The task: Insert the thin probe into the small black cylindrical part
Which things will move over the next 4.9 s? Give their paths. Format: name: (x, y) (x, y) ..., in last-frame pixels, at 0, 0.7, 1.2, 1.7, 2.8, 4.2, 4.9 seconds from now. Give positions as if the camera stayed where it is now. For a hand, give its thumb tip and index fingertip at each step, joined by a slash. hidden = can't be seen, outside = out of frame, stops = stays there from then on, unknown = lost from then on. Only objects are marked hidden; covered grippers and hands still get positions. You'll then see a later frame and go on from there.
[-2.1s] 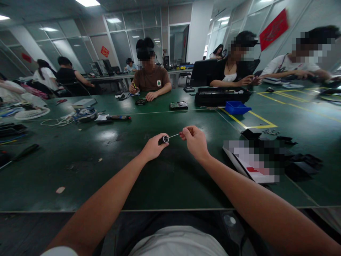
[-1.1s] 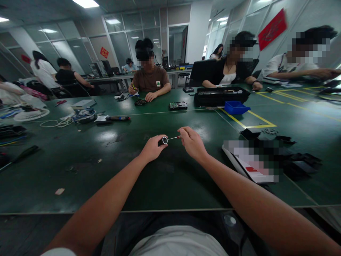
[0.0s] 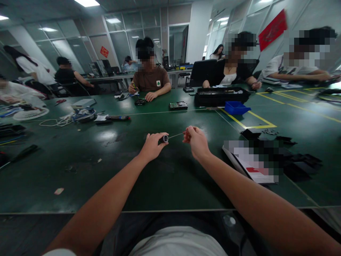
right hand: (187, 126)/(186, 130) (184, 127)/(182, 130) (184, 127)/(182, 130) (183, 128)/(182, 131) (181, 130)/(179, 134) (182, 126)/(182, 133) (182, 130)/(180, 128)

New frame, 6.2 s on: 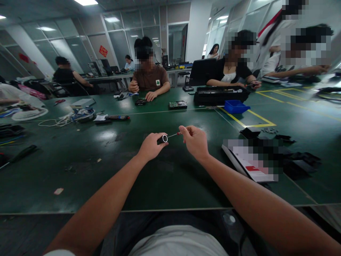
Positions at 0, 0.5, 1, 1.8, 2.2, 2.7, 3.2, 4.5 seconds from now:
right hand: (180, 126)/(180, 134) (182, 129)/(178, 130) (184, 126)/(182, 130) (184, 127)/(182, 129) (183, 126)/(181, 130) (180, 129)/(178, 132) (181, 129)/(177, 130) (192, 123)/(189, 128)

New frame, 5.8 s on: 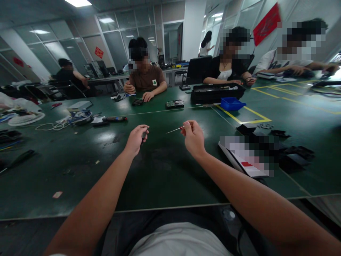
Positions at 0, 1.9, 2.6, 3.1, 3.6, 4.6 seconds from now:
small black cylindrical part with silver rim: (144, 134) (68, 151) (63, 153) (105, 144) (146, 136) (158, 139)
thin metal probe with red handle: (178, 129) (174, 132) (174, 133) (174, 133) (173, 142) (172, 132)
left hand: (147, 128)/(148, 128) (67, 149)/(64, 145) (59, 148)/(55, 147) (82, 146)/(84, 141) (145, 134)/(150, 132) (162, 143)/(163, 134)
right hand: (186, 122)/(183, 126) (181, 124)/(179, 128) (181, 124)/(179, 128) (180, 124)/(178, 129) (172, 128)/(175, 135) (176, 126)/(175, 130)

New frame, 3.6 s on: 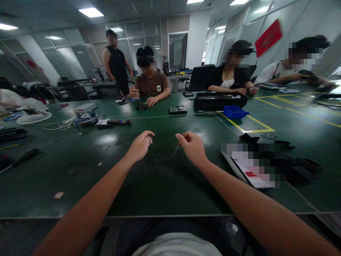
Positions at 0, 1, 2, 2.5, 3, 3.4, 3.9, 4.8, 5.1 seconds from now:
small black cylindrical part with silver rim: (150, 140) (162, 144) stops
thin metal probe with red handle: (177, 147) (177, 138) stops
left hand: (149, 139)/(154, 136) (166, 147)/(167, 139) stops
right hand: (177, 134)/(179, 141) (181, 132)/(179, 135) (179, 133)/(178, 140) (182, 134)/(179, 134) (187, 130)/(185, 135) (184, 131)/(182, 134) stops

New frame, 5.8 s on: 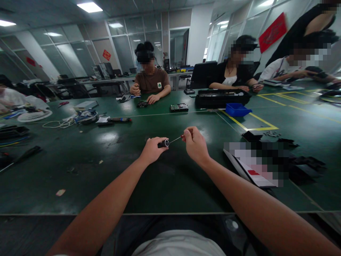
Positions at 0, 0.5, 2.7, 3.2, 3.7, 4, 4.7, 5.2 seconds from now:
small black cylindrical part with silver rim: (164, 144) (164, 143) (112, 135) (83, 146) (80, 146) (79, 146) (78, 146) (74, 147)
left hand: (167, 148)/(169, 139) (167, 147)/(168, 139) (114, 128)/(114, 128) (83, 141)/(83, 140) (80, 144)/(80, 140) (81, 144)/(78, 140) (80, 145)/(78, 140) (73, 144)/(73, 141)

